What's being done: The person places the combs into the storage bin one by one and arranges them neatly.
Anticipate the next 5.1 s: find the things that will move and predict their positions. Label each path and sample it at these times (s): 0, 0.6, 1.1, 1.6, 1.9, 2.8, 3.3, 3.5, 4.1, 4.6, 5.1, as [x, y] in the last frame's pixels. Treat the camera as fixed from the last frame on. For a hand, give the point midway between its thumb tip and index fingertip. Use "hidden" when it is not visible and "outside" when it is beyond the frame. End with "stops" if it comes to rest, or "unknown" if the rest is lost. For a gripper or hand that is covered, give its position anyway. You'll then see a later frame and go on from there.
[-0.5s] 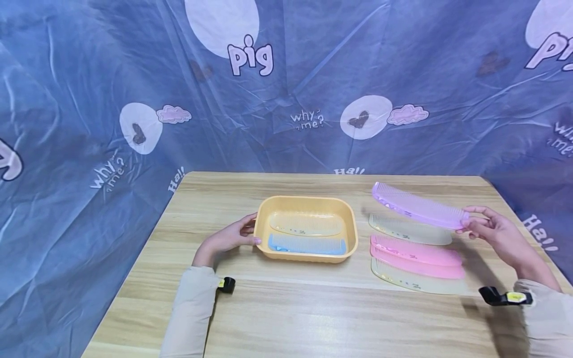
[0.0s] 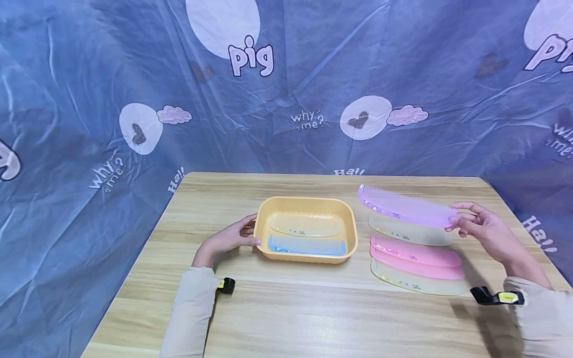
purple comb: [406, 208] [379, 211] [354, 218] [333, 230] [322, 237] [310, 240] [307, 242] stops
right hand: [463, 216] [432, 215] [405, 217] [381, 223] [366, 228] [352, 233] [348, 240] [348, 239] [352, 234] [360, 232] [376, 228]

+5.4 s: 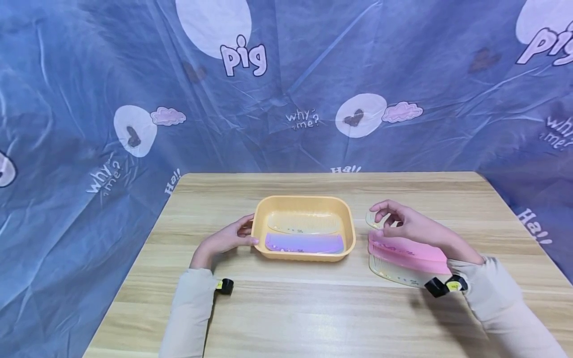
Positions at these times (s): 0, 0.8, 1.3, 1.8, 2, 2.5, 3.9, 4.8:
translucent pale yellow comb: [392, 224] [392, 224] [392, 224] [392, 224] [392, 224] [392, 224] [404, 223] [421, 228]
right hand: [383, 225] [412, 223] [436, 222] [448, 229] [450, 230] [452, 234] [448, 234] [462, 230]

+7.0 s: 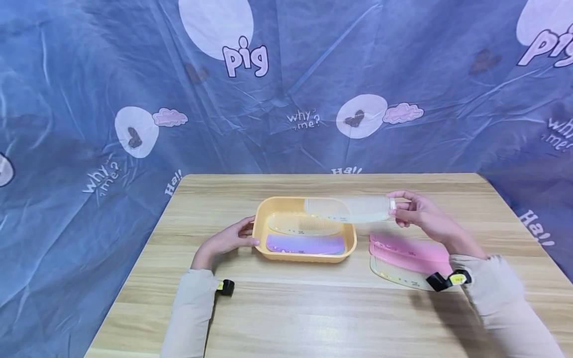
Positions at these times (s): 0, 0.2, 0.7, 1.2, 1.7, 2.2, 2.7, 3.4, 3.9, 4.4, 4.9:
translucent pale yellow comb: [350, 210] [335, 212] [316, 218] [308, 220] stops
right hand: [396, 209] [380, 210] [357, 213] [345, 213] [341, 212] [347, 208] [358, 206] [400, 213] [428, 223] [451, 238] [459, 249]

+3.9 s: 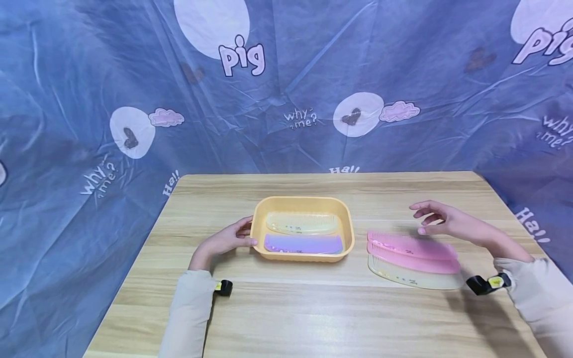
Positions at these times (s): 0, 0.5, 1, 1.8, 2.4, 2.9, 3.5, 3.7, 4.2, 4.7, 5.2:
pink comb with floral print: [412, 247] [412, 247] [412, 247] [412, 247] [413, 248] [415, 248] [420, 240] [420, 237] [417, 228] [405, 213] [365, 213]
right hand: [425, 221] [448, 236] [456, 247] [455, 253] [457, 259] [461, 261] [465, 253] [466, 249] [468, 232] [457, 219] [414, 214]

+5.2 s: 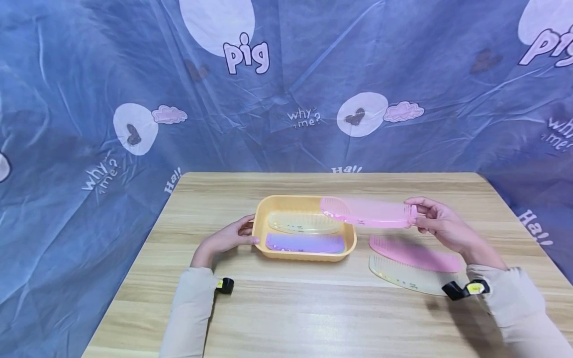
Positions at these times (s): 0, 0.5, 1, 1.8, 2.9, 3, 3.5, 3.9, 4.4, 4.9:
pink comb with floral print: [369, 213] [342, 215] [320, 218] [306, 214] [305, 216] [306, 222] stops
right hand: [417, 214] [384, 214] [359, 213] [346, 210] [352, 205] [355, 203] [370, 201] [396, 208] [426, 225] [449, 249]

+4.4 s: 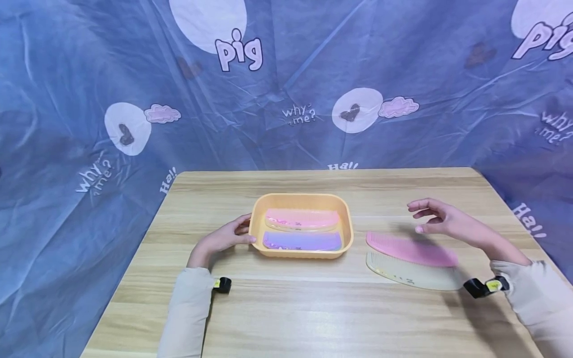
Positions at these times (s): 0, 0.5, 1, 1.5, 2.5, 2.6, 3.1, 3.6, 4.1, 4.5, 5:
plain pink comb: [412, 251] [412, 251] [412, 251] [412, 251] [415, 247] [416, 247] [416, 244] [418, 239] [411, 220] [385, 221] [343, 227]
right hand: [421, 220] [444, 243] [452, 254] [455, 260] [459, 259] [460, 257] [463, 251] [469, 241] [466, 224] [437, 220] [389, 223]

